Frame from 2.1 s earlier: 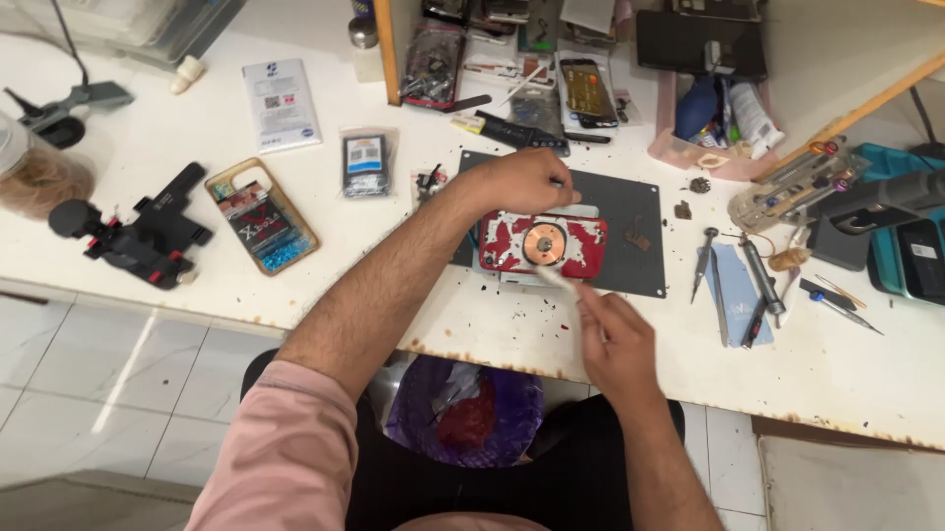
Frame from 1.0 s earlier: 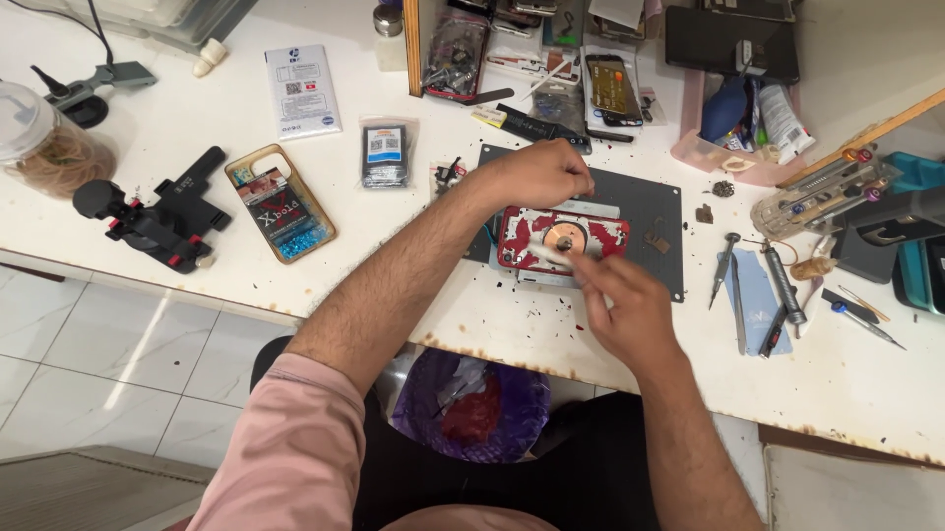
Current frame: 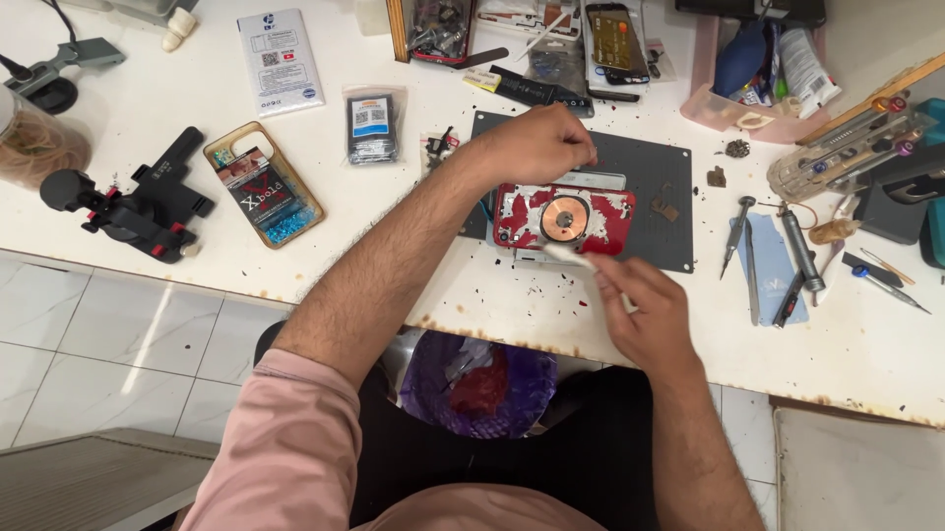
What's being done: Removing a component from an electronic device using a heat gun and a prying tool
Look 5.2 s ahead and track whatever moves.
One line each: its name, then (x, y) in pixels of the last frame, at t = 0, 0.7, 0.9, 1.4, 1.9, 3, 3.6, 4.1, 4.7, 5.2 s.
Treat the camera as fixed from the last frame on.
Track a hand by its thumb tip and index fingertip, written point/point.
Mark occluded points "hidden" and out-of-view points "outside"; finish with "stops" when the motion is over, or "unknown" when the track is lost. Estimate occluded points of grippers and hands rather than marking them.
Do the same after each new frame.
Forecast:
white toothbrush: (579, 261) (620, 264) (637, 261) (606, 268) (613, 269) (635, 268) (571, 260) (572, 257) (549, 208) (549, 236)
left hand: (588, 149)/(598, 158) (585, 148)/(591, 157) (583, 147)/(591, 159) (585, 148)/(592, 159) (586, 149)/(593, 159) (582, 148)/(590, 160) (588, 150)/(593, 162) (594, 142)/(591, 166) (610, 92)/(597, 166) (603, 94)/(596, 166)
right hand: (602, 275)/(588, 260) (637, 281)/(629, 265) (652, 282)/(647, 263) (624, 288)/(613, 271) (634, 283)/(620, 267) (655, 284)/(646, 270) (591, 273)/(579, 263) (588, 272)/(579, 257) (570, 224)/(561, 210) (570, 245)/(561, 232)

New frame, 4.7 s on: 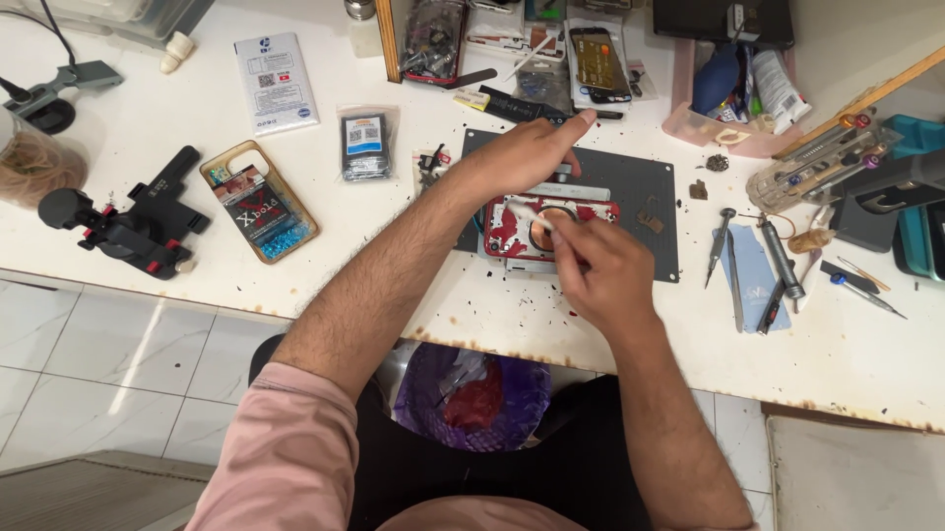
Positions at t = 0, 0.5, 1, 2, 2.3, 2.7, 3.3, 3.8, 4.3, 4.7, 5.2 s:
white toothbrush: (539, 220) (540, 246) (631, 220) (627, 235) (631, 228) (640, 223) (604, 288) (476, 400) (562, 378) (606, 373) (623, 366)
red phone clamped in metal holder: (551, 229) (553, 226) (553, 229) (554, 229) (555, 227) (554, 228) (553, 216) (550, 206) stops
left hand: (594, 110)/(584, 179) (588, 112)/(583, 179) (601, 116)/(587, 184) (601, 120)/(582, 181) (603, 119)/(583, 182) (604, 121)/(583, 185) (605, 126)/(576, 181) (588, 134)/(538, 174) (383, 518)/outside (455, 414)/(440, 432) (472, 480)/(477, 493)
right hand: (559, 235)/(551, 222) (560, 255)/(551, 243) (650, 234)/(638, 219) (644, 249)/(634, 234) (649, 243)/(638, 229) (660, 235)/(650, 224) (607, 305)/(603, 291) (480, 410)/(478, 418) (569, 385)/(552, 392) (611, 390)/(589, 392) (624, 381)/(603, 381)

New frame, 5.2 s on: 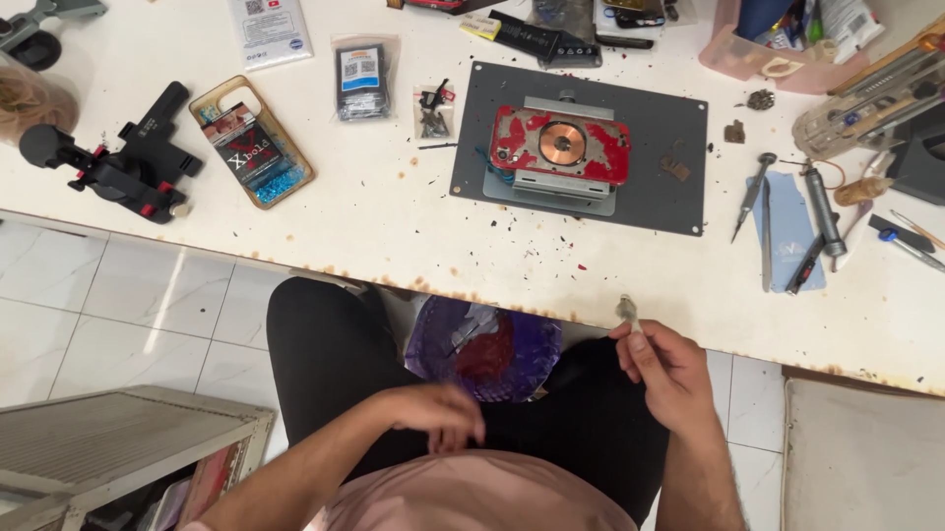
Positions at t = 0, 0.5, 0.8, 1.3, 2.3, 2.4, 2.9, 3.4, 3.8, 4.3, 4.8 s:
white toothbrush: (633, 322) (639, 309) (661, 279) (648, 260) (591, 250) (566, 280) (555, 307) (545, 310) (601, 257) (566, 245) (559, 223)
waste bin with purple liner: (483, 347) (483, 347) (488, 334) (502, 352) (482, 397) (482, 391) (483, 384) (476, 382) (466, 378) (441, 370) (446, 367)
left hand: (475, 428)/(479, 441) (471, 316)/(467, 324) (487, 288)/(481, 295) (460, 295)/(446, 304) (435, 342)/(435, 345) (436, 341)/(437, 343) (437, 341)/(441, 350) (437, 340)/(438, 352) (432, 341)/(435, 348) stops
right hand: (633, 338)/(612, 337) (641, 317)/(616, 316) (663, 290)/(637, 287) (656, 289)/(649, 263) (612, 282)/(595, 254) (592, 314)/(570, 286) (581, 345)/(566, 313) (560, 351)/(552, 315) (620, 297)/(609, 264) (590, 273)/(575, 247) (586, 244)/(570, 223)

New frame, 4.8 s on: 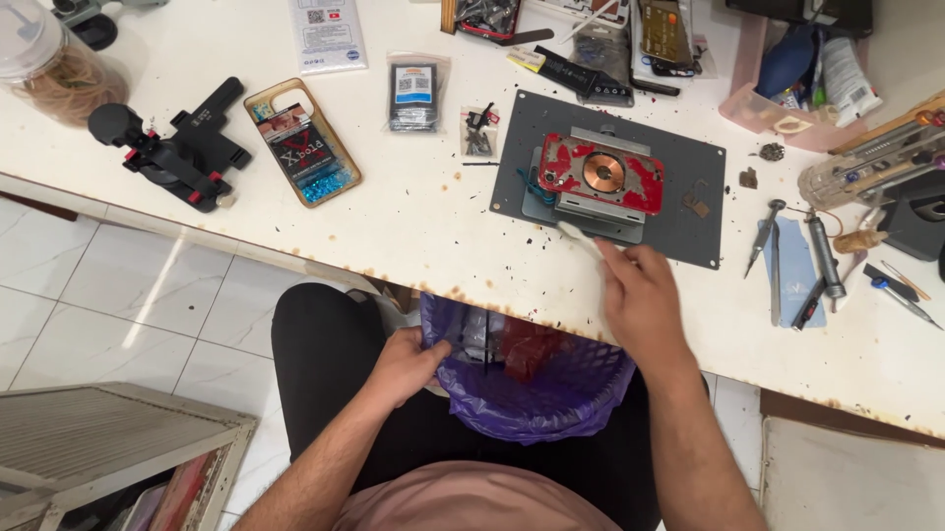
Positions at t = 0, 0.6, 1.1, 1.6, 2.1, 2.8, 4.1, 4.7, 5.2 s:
white toothbrush: (588, 243) (539, 252) (535, 236) (498, 252) (500, 198) (500, 239) (563, 304) (573, 305) (564, 333)
right hand: (612, 265)/(598, 244) (570, 276)/(549, 261) (560, 263)/(540, 240) (532, 274)/(508, 259) (519, 227)/(511, 203) (526, 259)/(511, 253) (591, 329)/(573, 316) (602, 338)/(582, 316) (596, 366)/(576, 334)

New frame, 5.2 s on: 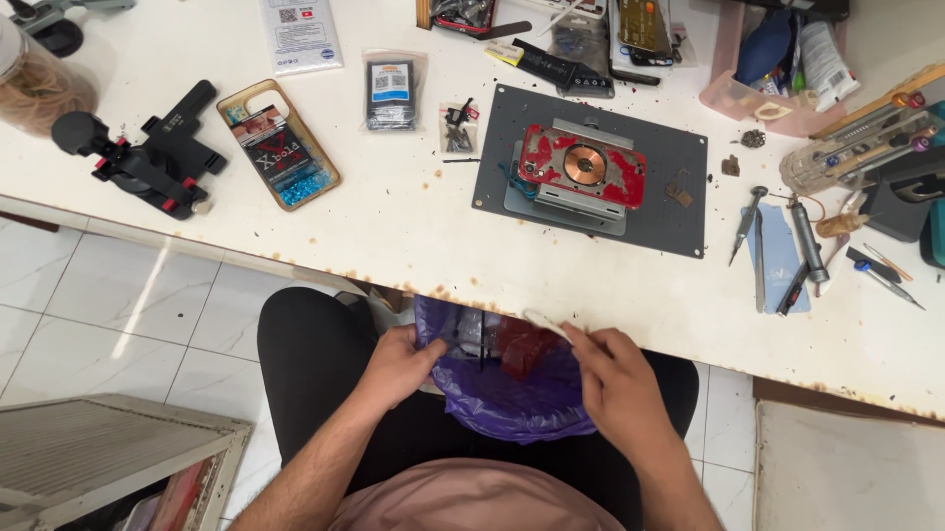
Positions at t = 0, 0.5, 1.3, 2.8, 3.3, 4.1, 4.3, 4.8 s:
white toothbrush: (554, 326) (561, 335) (656, 210) (615, 224) (620, 227) (599, 231) (634, 252) (542, 235)
waste bin with purple liner: (512, 361) (517, 361) (534, 362) (527, 356) (525, 358) (519, 355) stops
left hand: (443, 344)/(439, 363) (448, 343)/(449, 358) (459, 339)/(459, 349) (447, 339)/(448, 349) stops
right hand: (587, 358)/(565, 327) (594, 372)/(576, 336) (670, 236)/(664, 209) (646, 253)/(629, 228) (631, 278)/(628, 241) (627, 264)/(614, 239) (657, 280)/(646, 255) (564, 259)/(550, 244)

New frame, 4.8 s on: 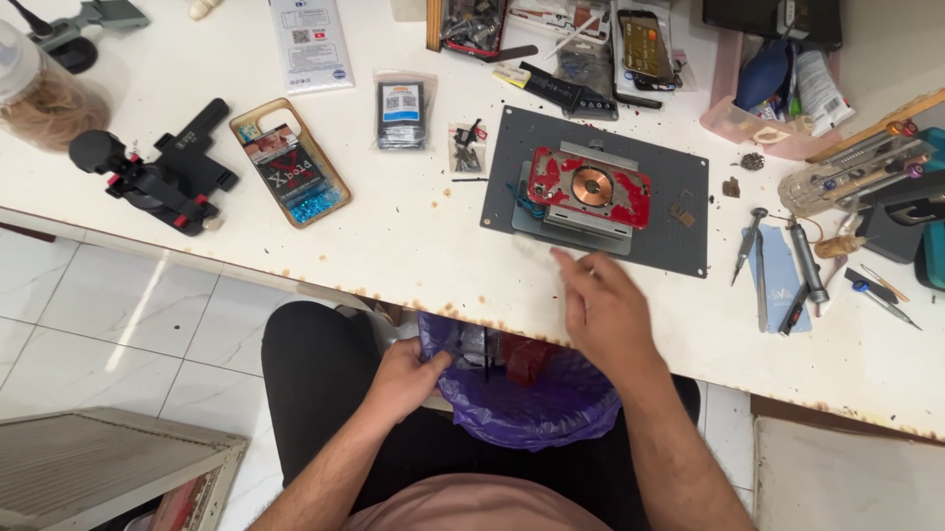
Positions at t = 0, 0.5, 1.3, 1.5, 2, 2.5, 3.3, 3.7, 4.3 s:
white toothbrush: (546, 255) (560, 256) (540, 244) (533, 242) (522, 272) (569, 277) (547, 298) (502, 322) (524, 300)
waste bin with purple liner: (521, 373) (520, 374) (509, 372) stops
left hand: (448, 356)/(448, 366) (449, 356)/(450, 368) (435, 357)/(436, 367) (432, 356)/(433, 367) (422, 360)/(424, 371) (429, 361)/(429, 372) (436, 360)/(437, 373) (430, 360)/(431, 372) (427, 358)/(428, 372)
right hand: (568, 279)/(555, 265) (582, 287)/(571, 261) (558, 275)/(545, 250) (553, 273)/(542, 253) (551, 299)/(535, 286) (594, 312)/(576, 287) (575, 323)/(557, 310) (535, 336)/(517, 335) (563, 317)/(536, 307)

